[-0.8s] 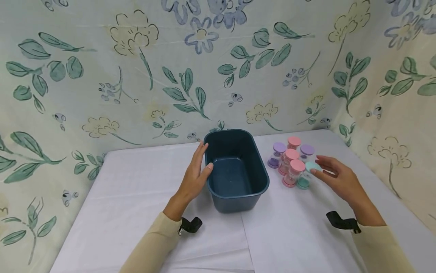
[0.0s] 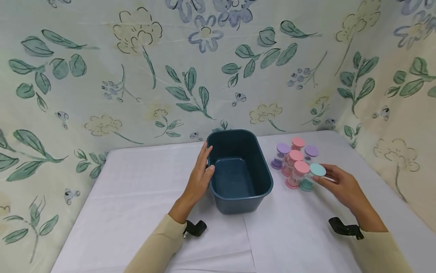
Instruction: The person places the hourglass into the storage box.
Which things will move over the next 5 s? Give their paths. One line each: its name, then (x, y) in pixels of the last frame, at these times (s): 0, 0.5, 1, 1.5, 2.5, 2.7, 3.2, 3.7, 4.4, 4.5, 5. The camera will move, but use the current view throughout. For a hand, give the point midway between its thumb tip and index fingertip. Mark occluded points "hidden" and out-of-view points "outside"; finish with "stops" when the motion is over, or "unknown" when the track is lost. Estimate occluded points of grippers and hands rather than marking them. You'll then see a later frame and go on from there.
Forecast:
teal hourglass: (312, 177) (311, 177) (319, 177) (330, 172) (316, 155) (307, 150) (286, 148) (263, 153) (240, 163) (238, 165) (231, 173)
right hand: (321, 171) (321, 171) (329, 170) (341, 164) (327, 145) (318, 140) (294, 138) (268, 144) (244, 156) (241, 157) (232, 167)

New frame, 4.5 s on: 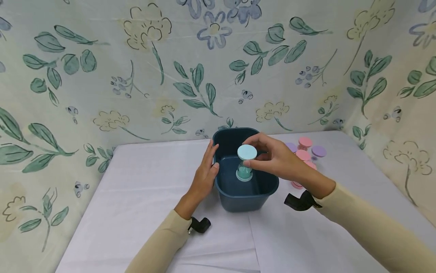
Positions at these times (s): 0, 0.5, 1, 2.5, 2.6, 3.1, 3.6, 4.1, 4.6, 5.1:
teal hourglass: (245, 163) (237, 171) (232, 177) (232, 187) stops
right hand: (248, 155) (239, 165) (233, 173) (233, 186) (233, 186) (233, 186) (234, 187) (233, 179) (239, 170) (263, 164)

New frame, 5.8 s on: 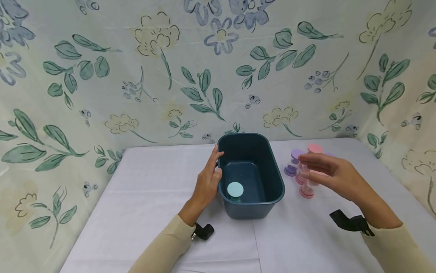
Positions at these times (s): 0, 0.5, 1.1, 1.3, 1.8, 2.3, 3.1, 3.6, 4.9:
pink hourglass: (310, 187) (310, 187) (310, 187) (315, 181) (316, 181) (316, 183) (309, 180) (300, 176) hidden
right hand: (307, 167) (323, 171) (325, 173) (325, 174) (324, 176) (324, 177) (319, 176) (314, 170) (305, 154)

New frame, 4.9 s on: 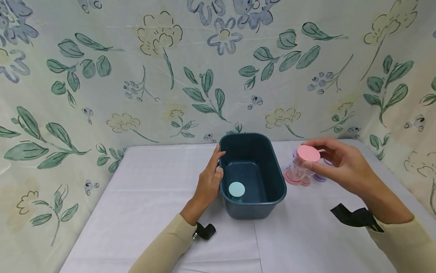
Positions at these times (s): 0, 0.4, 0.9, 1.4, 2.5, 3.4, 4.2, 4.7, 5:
pink hourglass: (301, 165) (284, 166) (269, 173) (265, 180) (262, 187) (259, 191) stops
right hand: (309, 156) (292, 158) (275, 167) (269, 172) (266, 183) (264, 188) (262, 192) stops

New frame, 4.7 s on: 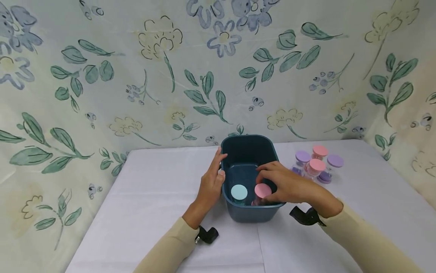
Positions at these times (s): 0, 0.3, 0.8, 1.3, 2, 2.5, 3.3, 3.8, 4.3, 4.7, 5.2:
right hand: (263, 194) (264, 194) (261, 192) (263, 186) (298, 163) (317, 159) (320, 160) (318, 163) stops

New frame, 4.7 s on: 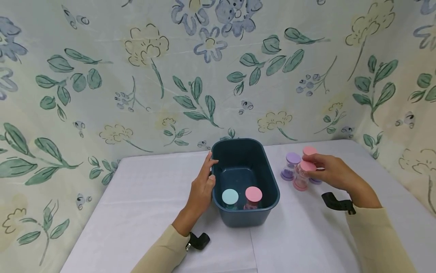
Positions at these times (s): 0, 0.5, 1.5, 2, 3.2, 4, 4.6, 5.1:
pink hourglass: (304, 175) (303, 176) (294, 164) (287, 162) (282, 149) (262, 148) (251, 152) (246, 157)
right hand: (308, 165) (308, 165) (300, 153) (296, 152) (297, 137) (278, 133) (264, 140) (256, 147)

